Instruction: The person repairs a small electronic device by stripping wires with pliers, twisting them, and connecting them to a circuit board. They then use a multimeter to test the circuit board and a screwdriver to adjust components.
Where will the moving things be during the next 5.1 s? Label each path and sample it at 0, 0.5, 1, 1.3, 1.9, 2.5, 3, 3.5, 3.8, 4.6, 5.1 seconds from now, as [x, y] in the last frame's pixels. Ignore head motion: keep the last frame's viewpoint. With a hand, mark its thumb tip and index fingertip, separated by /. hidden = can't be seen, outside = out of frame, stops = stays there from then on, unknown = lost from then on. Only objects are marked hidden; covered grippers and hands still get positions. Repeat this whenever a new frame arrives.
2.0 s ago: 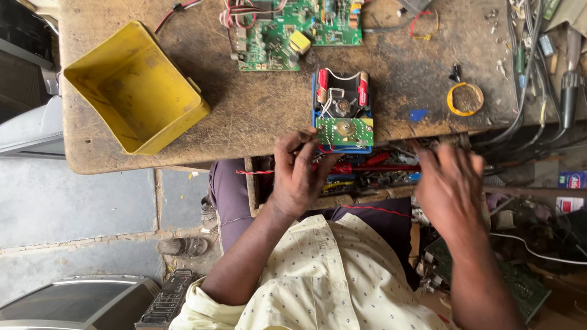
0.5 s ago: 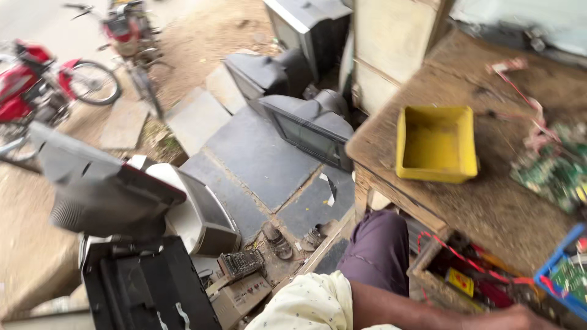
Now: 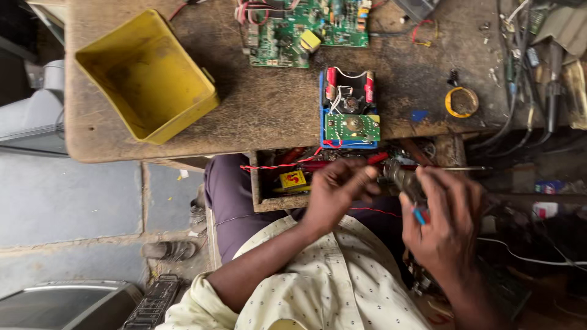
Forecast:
open blue multimeter with circuit board and batteries: [349, 109] [360, 107] stops
pliers with blue and red handles: [408, 188] [409, 167] [405, 164] [404, 165] [435, 164] [427, 176] [408, 152] [405, 147] [401, 149] [405, 158] [409, 156]
left hand: [370, 173]/[371, 168] [364, 148]/[371, 155] [367, 149]/[378, 152] [364, 147]/[376, 153] [363, 148]/[375, 157] [363, 148]/[375, 155] stops
right hand: [403, 198]/[419, 172] [406, 178]/[420, 146] [412, 175]/[415, 147] [406, 176]/[410, 152] [433, 178]/[440, 171] [434, 190]/[433, 164] [430, 168]/[414, 129] [420, 163]/[410, 126] [424, 167]/[413, 128] [420, 170]/[408, 138] [420, 169]/[409, 142]

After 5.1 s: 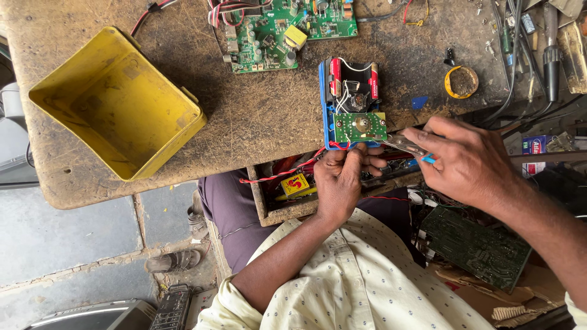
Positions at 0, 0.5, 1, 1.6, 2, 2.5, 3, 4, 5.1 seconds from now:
pliers with blue and red handles: [409, 148] [409, 149] [420, 147] [407, 145] [407, 146] [405, 148] [405, 147] [402, 149] [428, 161]
right hand: [421, 159]/[407, 133] [427, 161]/[411, 132] [446, 159]/[429, 124] [433, 157]/[418, 121] [434, 163]/[416, 125] [425, 166]/[415, 125] [430, 164]/[417, 124] [428, 166]/[418, 132] [432, 179]/[431, 145]

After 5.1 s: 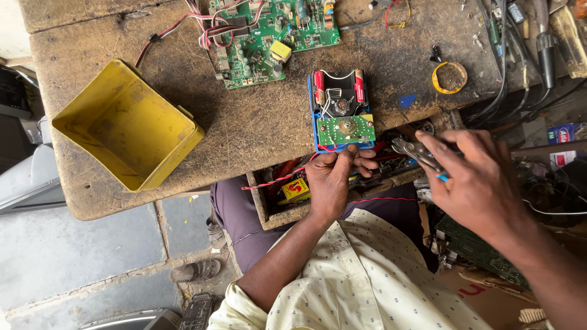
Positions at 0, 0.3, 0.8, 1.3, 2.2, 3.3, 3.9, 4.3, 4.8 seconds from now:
pliers with blue and red handles: [419, 154] [398, 150] [397, 149] [396, 149] [408, 170] [397, 156] stops
right hand: [426, 171]/[419, 138] [419, 163]/[402, 129] [420, 161]/[400, 129] [418, 163]/[401, 130] [395, 181]/[401, 150] [370, 142]/[375, 142] [373, 144]/[373, 147] [377, 144]/[375, 146] [376, 150]/[377, 143]

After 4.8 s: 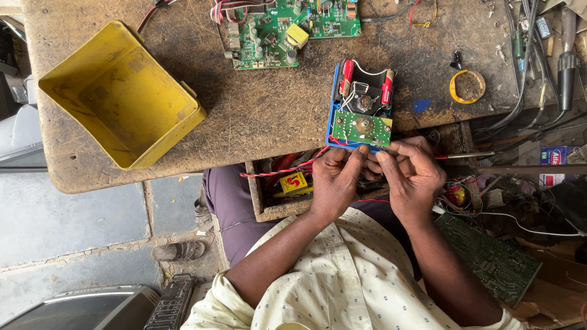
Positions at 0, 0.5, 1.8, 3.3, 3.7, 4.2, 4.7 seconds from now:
pliers with blue and red handles: [402, 162] [402, 162] [402, 162] [402, 162] [402, 162] [402, 162] [388, 153]
short grey-white wire: hidden hidden hidden hidden [351, 176] [341, 171] [331, 167]
left hand: [363, 149]/[373, 153] [362, 148]/[372, 155] [352, 148]/[359, 159] [344, 181]/[325, 156] [337, 164]/[339, 166] [358, 207]/[373, 183] [354, 184]/[354, 175]
right hand: [383, 154]/[386, 147] [383, 148]/[383, 148] [375, 166]/[382, 149] [399, 188]/[405, 183] [382, 196]/[398, 175] [380, 196]/[386, 192] [398, 163]/[394, 146]

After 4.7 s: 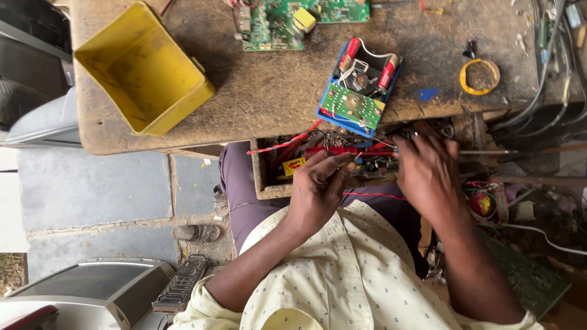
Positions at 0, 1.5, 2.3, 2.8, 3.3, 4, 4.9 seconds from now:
pliers with blue and red handles: [393, 144] [383, 182] [384, 186] [424, 162] [430, 142] stops
short grey-white wire: [328, 150] [362, 163] [361, 178] [334, 147] [354, 162] [337, 151] [338, 153]
left hand: [350, 168]/[350, 159] [361, 173]/[365, 168] [380, 193]/[367, 173] [368, 179]/[343, 178] [350, 184]/[366, 168] [349, 188]/[366, 165] [350, 190]/[368, 168]
right hand: [401, 154]/[397, 137] [379, 187]/[390, 160] [384, 189]/[387, 175] [419, 163]/[431, 157] [374, 178]/[375, 163] [392, 181]/[401, 170] [382, 181]/[394, 171]

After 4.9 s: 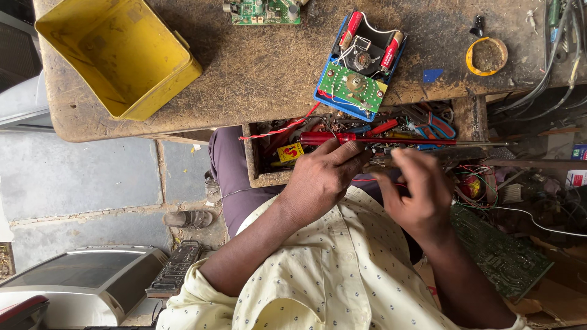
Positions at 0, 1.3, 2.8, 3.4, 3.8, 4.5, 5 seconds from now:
open blue multimeter with circuit board and batteries: [360, 66] [360, 66] [360, 66] [360, 66] [360, 66] [371, 67] [379, 71]
short grey-white wire: [336, 138] [330, 133] [326, 136] [334, 134] [360, 145] [369, 144] [364, 141]
left hand: [348, 177]/[368, 154] [352, 175]/[364, 159] [351, 175]/[362, 156] [345, 175]/[362, 151] [347, 163]/[357, 144] [348, 145]/[356, 114] [356, 142]/[372, 101]
right hand: [382, 168]/[396, 157] [390, 174]/[391, 172] [382, 171]/[385, 169] [384, 157]/[387, 150] [403, 153]/[395, 148] [393, 137]/[385, 133] [394, 139]/[393, 126]

